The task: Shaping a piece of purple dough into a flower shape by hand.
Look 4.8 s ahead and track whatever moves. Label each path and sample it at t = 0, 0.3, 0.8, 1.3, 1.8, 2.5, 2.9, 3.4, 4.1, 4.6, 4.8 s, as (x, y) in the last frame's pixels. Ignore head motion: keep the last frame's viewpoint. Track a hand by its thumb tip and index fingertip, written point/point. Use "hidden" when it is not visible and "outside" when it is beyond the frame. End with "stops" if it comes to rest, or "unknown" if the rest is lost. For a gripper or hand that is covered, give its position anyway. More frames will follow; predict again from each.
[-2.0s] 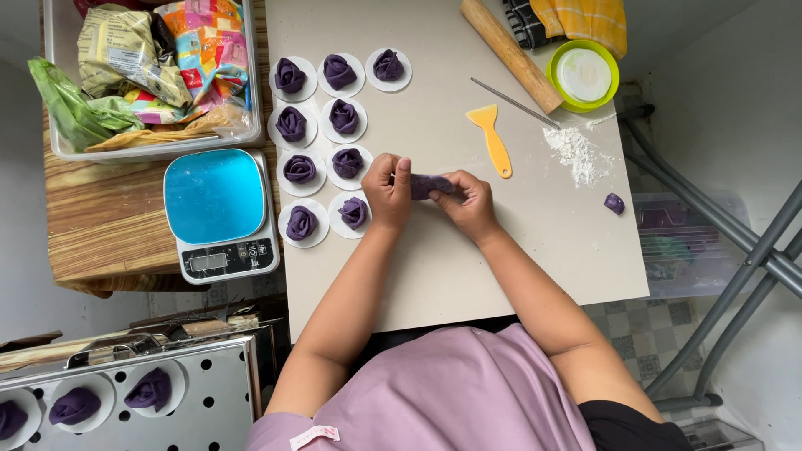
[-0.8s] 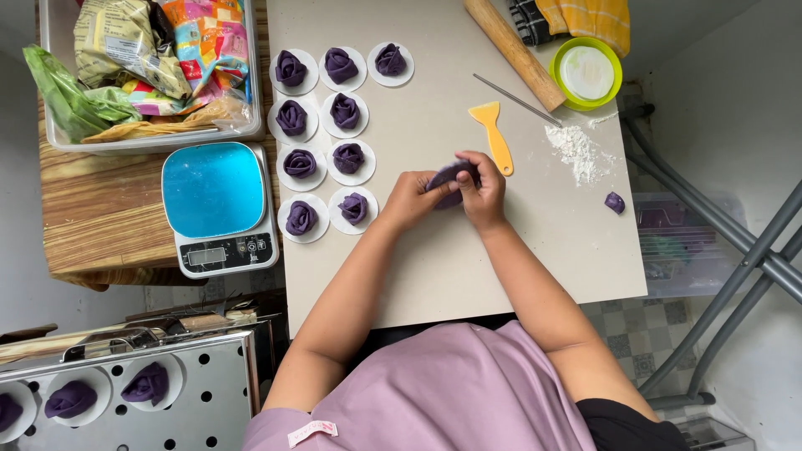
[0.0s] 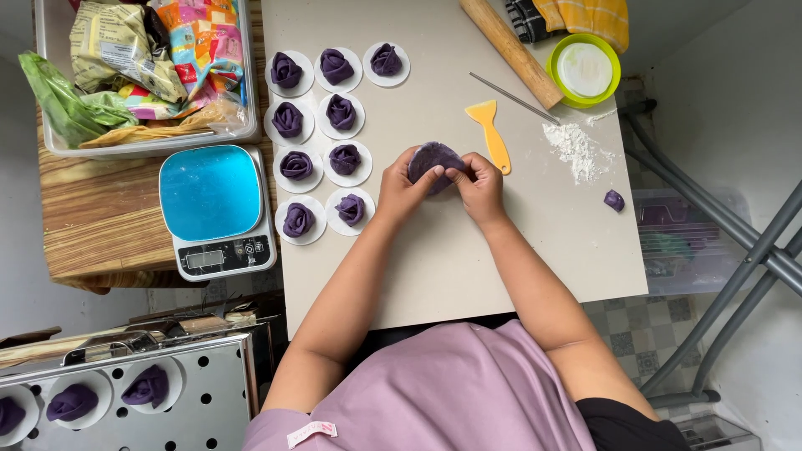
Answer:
flat purple dough disc: (435, 165) (437, 167) (438, 178) (438, 179) (443, 190) (450, 198) (448, 189) (453, 189) (430, 170) (421, 162) (425, 162)
left hand: (441, 167)/(435, 151) (439, 171)/(438, 161) (440, 176)/(437, 173) (443, 173)/(441, 171) (438, 171)/(445, 177) (456, 188)/(460, 189) (447, 183)/(452, 171) (443, 176)/(446, 180) (384, 145)/(426, 136) (374, 142)/(417, 136) (378, 142)/(422, 135)
right hand: (446, 167)/(454, 173) (448, 166)/(451, 161) (453, 166)/(452, 152) (457, 160)/(452, 162) (458, 159)/(451, 165) (475, 156)/(472, 181) (459, 159)/(461, 158) (449, 162)/(454, 162) (472, 168)/(477, 152) (533, 145)/(579, 134) (510, 155)/(548, 114)

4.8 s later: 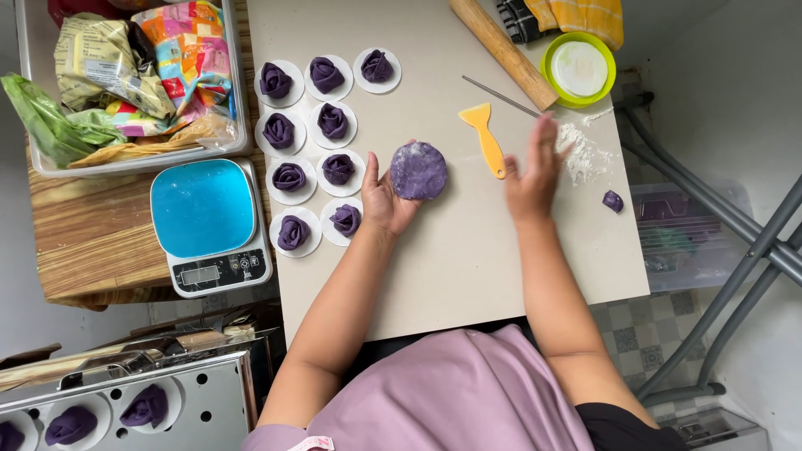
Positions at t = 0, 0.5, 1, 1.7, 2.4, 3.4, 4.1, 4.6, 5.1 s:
flat purple dough disc: (419, 170) (423, 176) (421, 174) (422, 169) (455, 175) stops
left hand: (370, 152)/(414, 143) (387, 147)/(433, 151) (377, 147)/(428, 149) (378, 153)/(414, 139) (438, 177)/(431, 163) (463, 204)/(448, 164) (475, 214)/(444, 159) (469, 206)/(446, 157) (461, 200)/(440, 156)
right hand: (504, 161)/(541, 118) (409, 227)/(418, 158) (413, 226)/(421, 156) (437, 179)/(440, 147) (458, 161)/(471, 140) (448, 182)/(452, 163) (448, 180)/(452, 155) (499, 150)/(502, 134) (524, 146)/(541, 127)

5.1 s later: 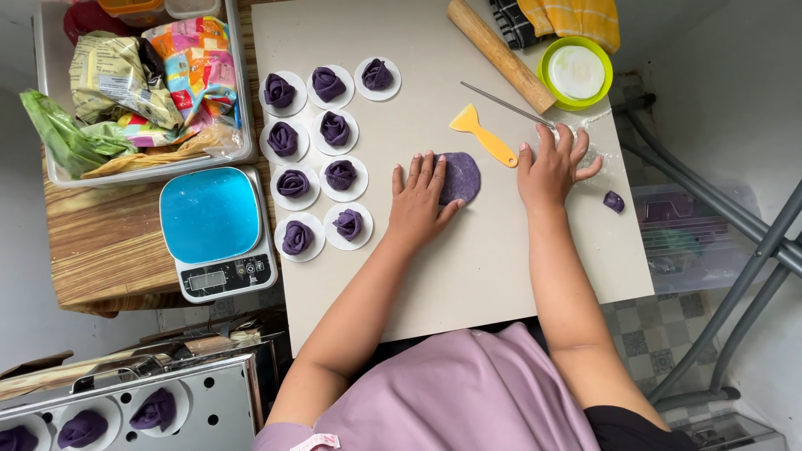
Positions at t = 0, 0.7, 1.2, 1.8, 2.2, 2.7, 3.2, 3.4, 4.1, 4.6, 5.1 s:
yellow plastic scraper: (484, 135) (468, 123) (467, 129) (467, 129) (467, 129) (467, 129) (467, 129) (467, 129) (477, 119) stops
thin metal rod: (506, 105) (500, 114) (490, 126) (450, 179) (460, 190) (469, 172) (461, 153) (460, 152) (469, 139) stops
right hand: (526, 148)/(542, 128) (505, 128)/(513, 117) (494, 130)/(504, 129) (452, 194)/(461, 157) (448, 228)/(459, 187) (477, 170)/(483, 165) (490, 165)/(502, 171) (483, 168)/(501, 171) (477, 171)/(485, 165) (423, 234)/(429, 188) (426, 226)/(441, 174)

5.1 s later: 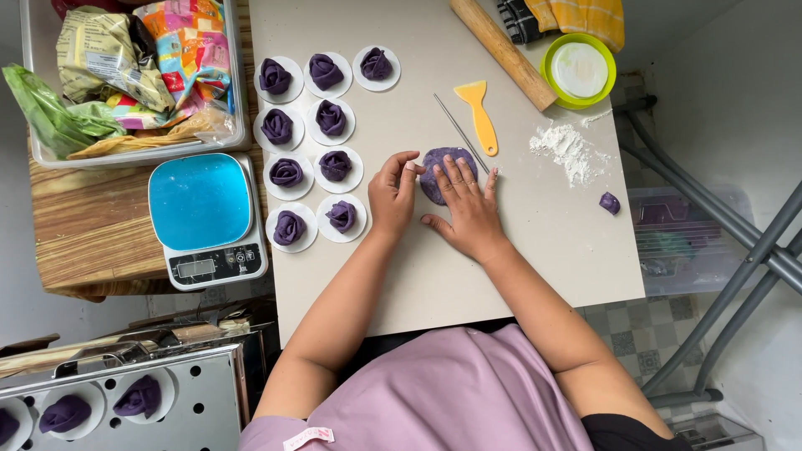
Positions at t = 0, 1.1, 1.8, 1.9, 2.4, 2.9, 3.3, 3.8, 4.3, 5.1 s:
right hand: (419, 220)/(436, 168) (415, 229)/(429, 170) (419, 221)/(435, 166) (417, 225)/(434, 168) (411, 230)/(426, 171) (411, 200)/(431, 152) (410, 200)/(430, 150) (430, 178)/(434, 144) (422, 184)/(439, 141) (442, 165)/(447, 145)

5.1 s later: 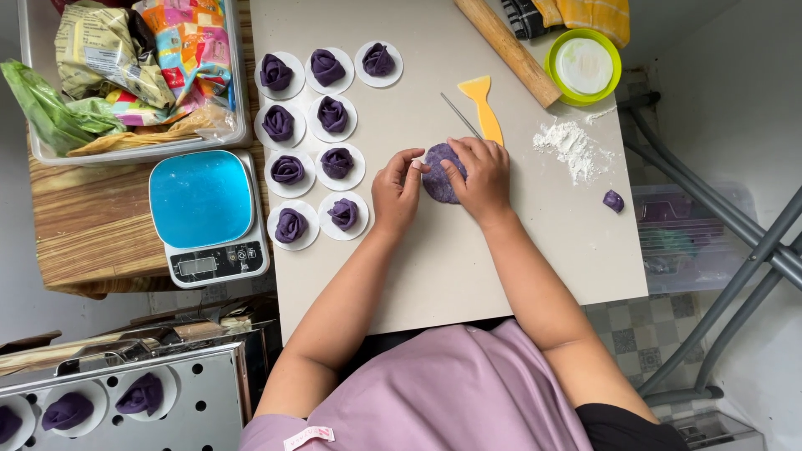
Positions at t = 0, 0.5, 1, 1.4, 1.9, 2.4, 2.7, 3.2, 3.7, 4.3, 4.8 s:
flat purple dough disc: (446, 173) (446, 174) (445, 175) (444, 177) (463, 168) (432, 202) (436, 201) stops
left hand: (414, 165)/(425, 153) (414, 164)/(424, 152) (414, 166)/(425, 154) (415, 163)/(424, 153) (440, 182)/(433, 183) (434, 180)/(433, 156) (437, 180)/(428, 161) (442, 180)/(435, 181) (440, 190)/(434, 168) (436, 192)/(435, 164) (435, 188)/(435, 184)
right hand: (443, 163)/(449, 142) (446, 157)/(452, 141) (443, 156)/(452, 141) (446, 161)/(452, 159) (498, 152)/(490, 154) (441, 173)/(446, 157) (436, 181)/(441, 185) (447, 170)/(449, 179) (443, 174)/(447, 171) (439, 180)/(446, 179) (479, 152)/(470, 148)

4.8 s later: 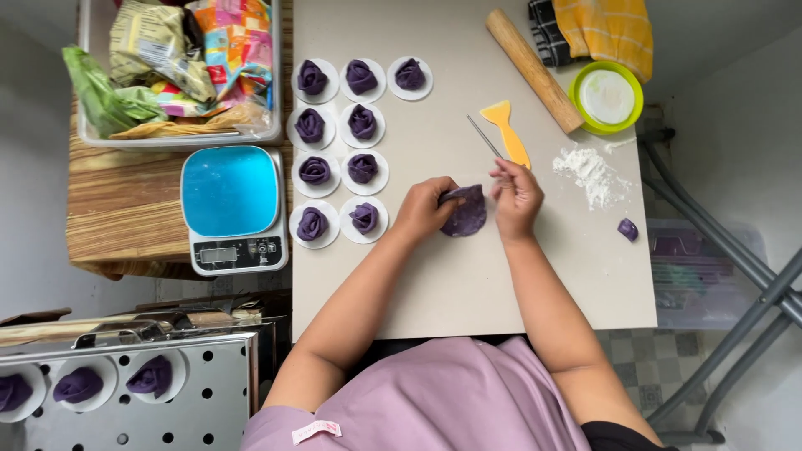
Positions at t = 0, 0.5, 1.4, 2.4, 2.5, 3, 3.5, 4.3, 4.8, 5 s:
left hand: (458, 199)/(458, 195) (459, 203)/(463, 201) (458, 200)/(462, 191) (460, 215)/(459, 205) (460, 213)/(460, 204) (456, 212)/(455, 210) (468, 198)/(463, 195) (460, 195)/(461, 192) stops
right hand: (505, 168)/(496, 163) (454, 202)/(459, 170) (462, 192)/(468, 177) (471, 188)/(474, 187) (471, 187)/(474, 186) (474, 184)/(477, 184) (468, 185)/(469, 186) (470, 190)/(465, 176) (468, 185)/(468, 184) (469, 185)/(471, 189)

